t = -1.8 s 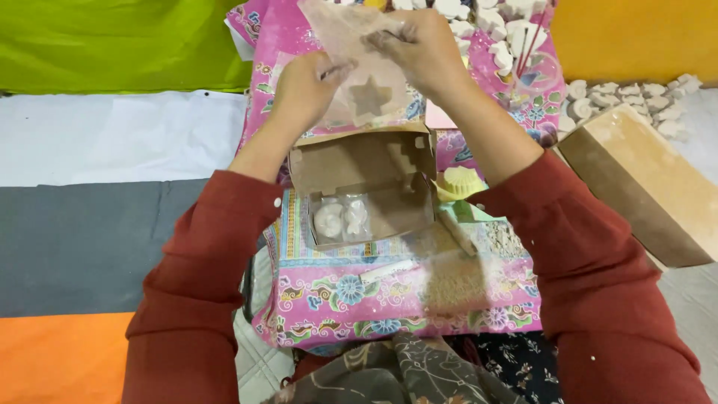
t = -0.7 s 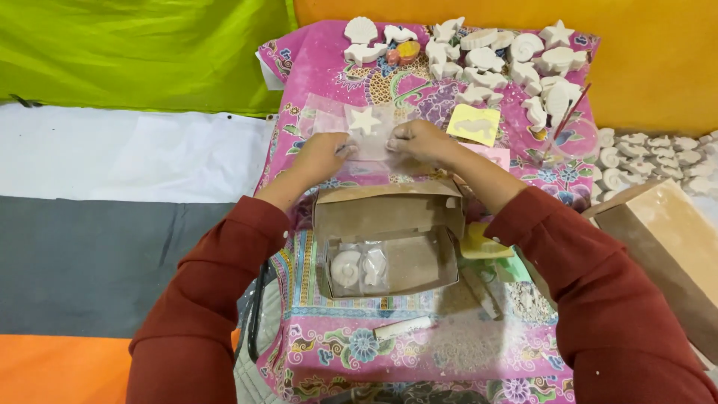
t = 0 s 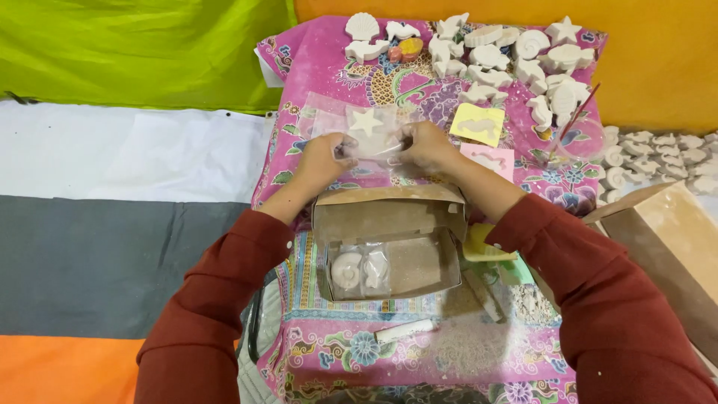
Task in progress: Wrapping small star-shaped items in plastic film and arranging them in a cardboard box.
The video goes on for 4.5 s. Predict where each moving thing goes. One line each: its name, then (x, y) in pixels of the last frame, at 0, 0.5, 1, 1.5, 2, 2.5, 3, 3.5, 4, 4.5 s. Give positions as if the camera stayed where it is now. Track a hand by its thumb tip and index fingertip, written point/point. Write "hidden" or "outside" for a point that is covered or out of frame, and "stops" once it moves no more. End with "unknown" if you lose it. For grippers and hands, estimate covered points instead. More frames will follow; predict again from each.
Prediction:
plaster star in clear plastic bag: (365, 125) (369, 130) (372, 134) (374, 140) (378, 134) (393, 178) (409, 256) (404, 260) (403, 261) (413, 268)
left hand: (357, 162)/(356, 146) (350, 123)/(347, 120) (369, 131)/(363, 112) (372, 151)/(365, 129) (371, 157)/(367, 128) (384, 184)/(403, 171) (369, 290)/(371, 268) (385, 312)/(376, 286) (390, 316)/(385, 291) (399, 294)/(398, 280)
right hand: (393, 163)/(394, 146) (394, 119)/(394, 128) (393, 130)/(390, 131) (391, 130)/(390, 133) (392, 139)/(395, 139) (413, 178)/(397, 153) (414, 268)/(417, 241) (415, 267)/(417, 247) (403, 270)/(397, 259) (416, 309)/(409, 281)

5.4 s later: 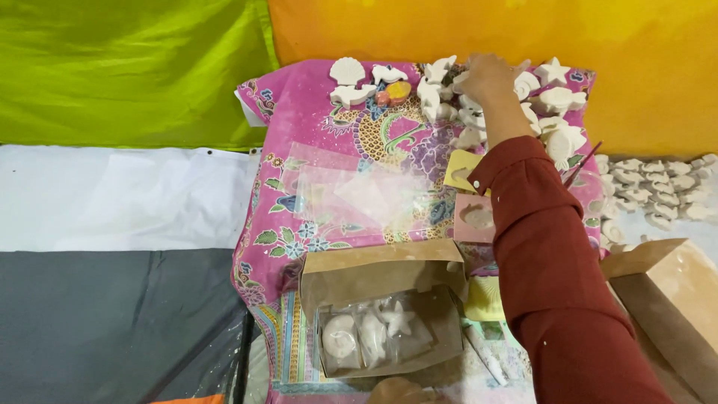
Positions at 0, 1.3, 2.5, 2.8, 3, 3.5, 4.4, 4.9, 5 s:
white oval plaster figure: (467, 74) (449, 392) (504, 400) (505, 399) (501, 390) (520, 388) (497, 378) (514, 390) (515, 388)
rolled strip of sandpaper: (485, 353) (479, 349) (527, 386) (533, 384) (514, 389) (540, 372) (539, 378) stops
left hand: (420, 363)/(423, 363) (427, 366)/(452, 342) outside/(491, 358) outside/(493, 358) outside/(493, 346) outside/(506, 347) outside/(478, 341) outside/(501, 347) outside/(493, 339)
right hand: (453, 86)/(469, 74) (492, 369)/(494, 350) (528, 391)/(529, 368) (534, 389)/(534, 366) (520, 399)/(516, 379) (546, 380)/(546, 360) (540, 378)/(533, 359) (546, 382)/(538, 361) (547, 382)/(540, 361)

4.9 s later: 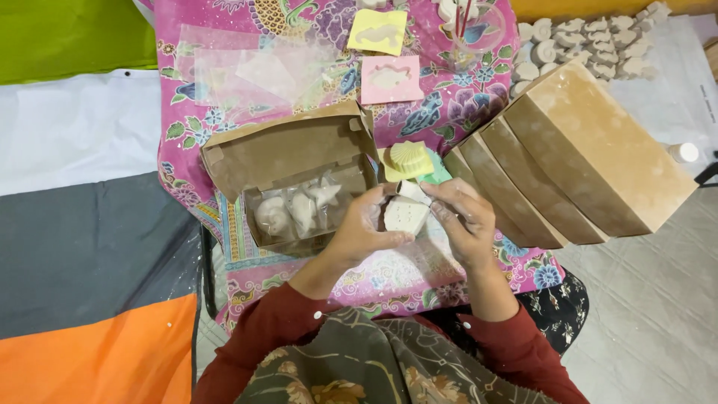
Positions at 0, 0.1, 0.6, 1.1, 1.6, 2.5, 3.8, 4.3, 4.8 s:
white oval plaster figure: (405, 215) (401, 210) (396, 204) (389, 196) (397, 202) (393, 208) (397, 207) (387, 193) (381, 200)
rolled strip of sandpaper: (420, 195) (420, 193) (415, 192) (402, 198) (415, 187) (407, 183) (413, 186) (393, 204) (399, 190)
left hand: (413, 246)/(406, 191) (408, 239)/(396, 184) (406, 228)/(379, 176) (401, 218)/(391, 170) (378, 191)/(393, 171) (378, 191)/(398, 178) (384, 188)/(401, 180) (367, 171)/(391, 154) (352, 170)/(393, 154)
right hand: (430, 203)/(423, 187) (431, 203)/(426, 187) (429, 198)/(424, 184) (415, 208)/(408, 191) (420, 194)/(423, 184) (408, 186)/(407, 178) (418, 189)/(417, 182) (396, 215)/(397, 200) (405, 196)/(406, 184)

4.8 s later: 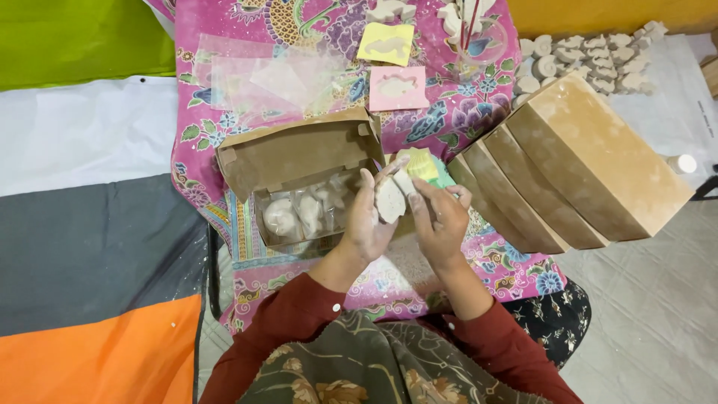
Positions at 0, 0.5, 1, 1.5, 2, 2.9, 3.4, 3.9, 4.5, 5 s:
white oval plaster figure: (389, 200) (385, 188) (387, 194) (379, 176) (378, 177) (375, 180) (369, 179) (379, 190) (368, 182) (369, 186)
rolled strip of sandpaper: (407, 190) (388, 206) (398, 179) (392, 195) (392, 187) (395, 184) (390, 191) (399, 176) (384, 195) (383, 192)
left hand: (362, 170)/(402, 155) (347, 163)/(403, 149) (372, 156)/(404, 162) (355, 138)/(390, 147) (366, 153)/(382, 150) (363, 156)/(379, 149) (353, 154)/(376, 152) (377, 169)/(382, 164) (366, 164)/(375, 157) (366, 168)/(377, 161)
right hand: (412, 196)/(414, 184) (398, 215)/(395, 201) (405, 186)/(404, 170) (399, 204)/(398, 186) (399, 194)/(399, 178) (404, 192)/(401, 175) (394, 202)/(399, 186) (406, 181)/(406, 165) (390, 207)/(393, 191) (388, 202)/(389, 192)

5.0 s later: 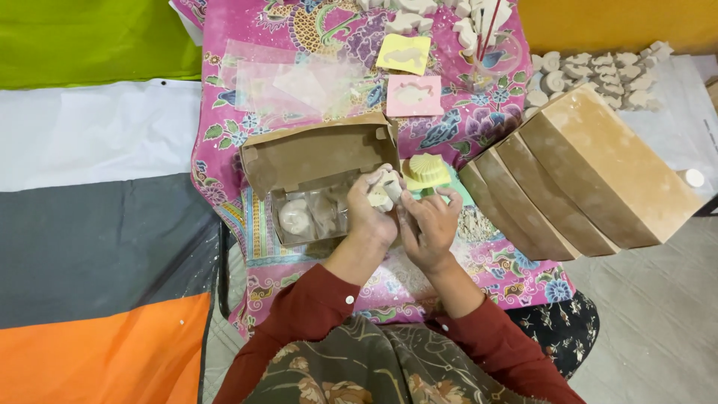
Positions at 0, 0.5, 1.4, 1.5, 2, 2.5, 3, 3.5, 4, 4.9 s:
white oval plaster figure: (381, 191) (379, 196) (390, 201) (388, 187) (393, 202) (399, 209) (394, 210) (392, 209) (395, 204) (403, 198)
rolled strip of sandpaper: (396, 196) (398, 197) (417, 179) (417, 189) (403, 185) (401, 188) (400, 186) (398, 188) (412, 177) (415, 185)
left hand: (379, 174)/(389, 167) (376, 177)/(384, 167) (390, 181)/(399, 173) (388, 170)/(397, 162) (394, 185)/(394, 182) (404, 188)/(406, 184) (394, 195)/(397, 193) (393, 192)/(396, 191) (399, 183)/(401, 185) (411, 218)/(397, 178)
right hand: (400, 206)/(403, 196) (408, 208)/(408, 194) (426, 185)/(427, 168) (425, 193)/(426, 175) (412, 198)/(410, 182) (411, 193)/(405, 180) (411, 189)/(403, 178) (410, 193)/(403, 182) (424, 185)/(420, 173) (423, 188)/(419, 176)

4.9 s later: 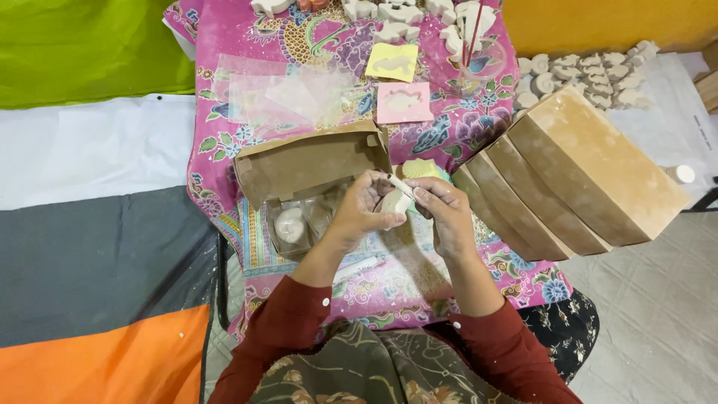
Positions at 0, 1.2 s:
white oval plaster figure: (395, 203) (380, 190)
rolled strip of sandpaper: (406, 190) (386, 200)
left hand: (404, 222)/(389, 183) (362, 170)/(389, 167)
right hand: (415, 193)/(410, 181) (396, 211)/(392, 197)

